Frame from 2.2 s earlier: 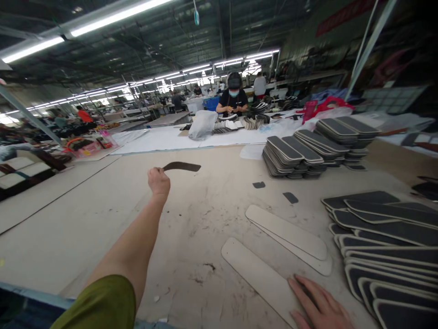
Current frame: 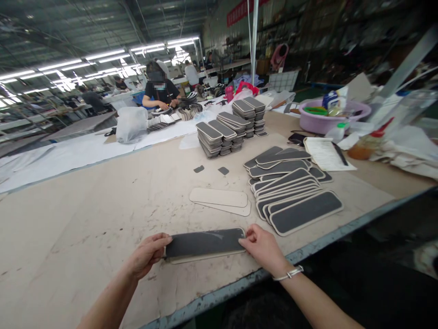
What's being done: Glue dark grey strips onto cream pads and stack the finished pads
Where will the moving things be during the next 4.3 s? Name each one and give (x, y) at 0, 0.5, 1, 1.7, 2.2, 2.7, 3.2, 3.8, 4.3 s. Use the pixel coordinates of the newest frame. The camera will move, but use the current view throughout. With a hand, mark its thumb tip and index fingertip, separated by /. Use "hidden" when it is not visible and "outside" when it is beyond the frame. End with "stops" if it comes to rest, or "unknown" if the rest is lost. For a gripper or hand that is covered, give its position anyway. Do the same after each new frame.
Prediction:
left hand: (173, 237)/(166, 244) (178, 241)/(171, 246) (175, 244)/(172, 247) (176, 242)/(168, 241) (171, 253)/(172, 247) (171, 254)/(177, 247) (180, 267)/(185, 259) (180, 264)/(186, 258) (178, 263)/(178, 253)

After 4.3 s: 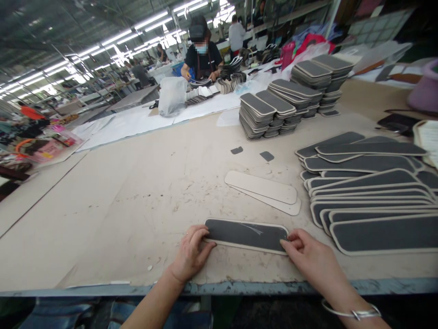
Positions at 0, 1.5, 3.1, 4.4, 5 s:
dark grey strip: (246, 235) (243, 233) (239, 234) (248, 247) (298, 303)
cream pad: (246, 237) (246, 237) (246, 237) (247, 253) (307, 316)
left hand: (211, 243)/(211, 234) (212, 243)/(215, 236) (211, 241)/(215, 237) (218, 266)/(212, 239) (249, 250)/(240, 240)
right hand: (283, 240)/(289, 243) (286, 241)/(289, 243) (259, 258)/(263, 227) (270, 246)/(269, 222) (338, 326)/(326, 284)

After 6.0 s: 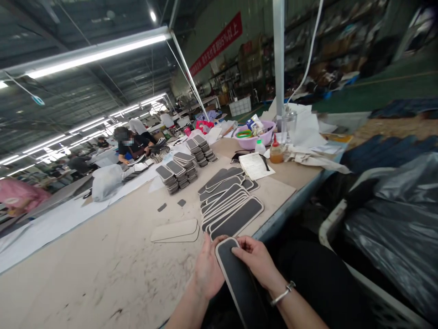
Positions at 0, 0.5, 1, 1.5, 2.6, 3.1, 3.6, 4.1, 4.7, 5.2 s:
dark grey strip: (242, 286) (246, 284) (240, 284) (238, 283) (180, 285) (183, 281) (179, 279) stops
cream pad: (242, 286) (246, 284) (240, 284) (238, 283) (180, 286) (183, 282) (179, 280) stops
left hand: (209, 232)/(226, 237) (227, 247)/(226, 249) (206, 240)/(210, 241) (215, 249)/(215, 245) (144, 307)/(143, 296) (142, 310)/(150, 301) (143, 307)/(151, 301) (142, 307)/(151, 297) (143, 308)/(152, 304) (145, 308)/(152, 305)
right hand: (234, 248)/(234, 247) (233, 250)/(237, 252) (229, 265)/(231, 264) (228, 263)/(232, 264) (214, 289)/(208, 276) (158, 307)/(152, 301) (157, 303)/(150, 294) (160, 301)/(146, 290) (154, 307)/(145, 304) (171, 312)/(170, 281)

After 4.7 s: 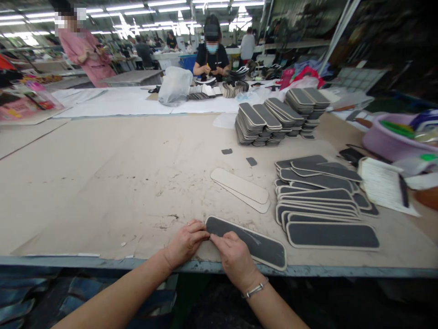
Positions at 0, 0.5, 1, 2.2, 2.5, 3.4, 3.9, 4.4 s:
dark grey strip: (247, 242) (244, 241) (246, 243) (243, 243) (272, 248) (326, 239) (329, 246) (333, 236)
cream pad: (247, 243) (244, 242) (246, 244) (243, 244) (272, 249) (325, 239) (328, 247) (332, 236)
bunch of finished grey-and-cream pads: (323, 218) (323, 218) (323, 218) (323, 218) (323, 218) (329, 214) (333, 223) (337, 221)
left hand: (205, 237)/(211, 238) (206, 238)/(211, 239) (217, 239)/(222, 221) (210, 242)/(217, 226) unknown
right hand: (218, 246)/(209, 236) (233, 264)/(238, 236) (245, 270)/(250, 243) (268, 266)/(277, 231) (313, 271)/(305, 259) (357, 252)/(379, 222) (361, 251)/(399, 222) (375, 259)/(406, 225)

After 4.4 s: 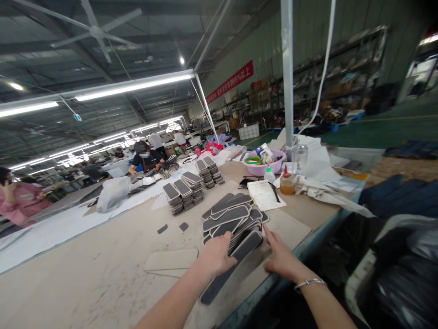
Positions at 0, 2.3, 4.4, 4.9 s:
bunch of finished grey-and-cream pads: (236, 249) (178, 279) (155, 271) (155, 271)
left hand: (236, 263)/(233, 244) (167, 295)/(167, 283) unknown
right hand: (270, 263)/(266, 224) (227, 290)/(224, 264) unknown

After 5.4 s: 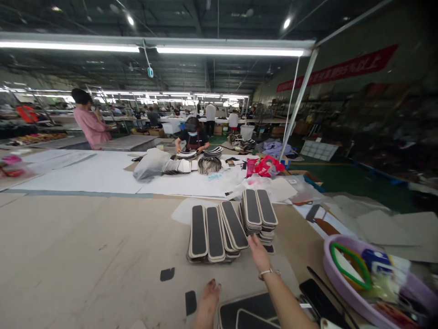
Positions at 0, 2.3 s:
left hand: (220, 281)/(217, 279) (229, 255)/(229, 250)
right hand: (248, 236)/(250, 233) (239, 243)/(237, 239)

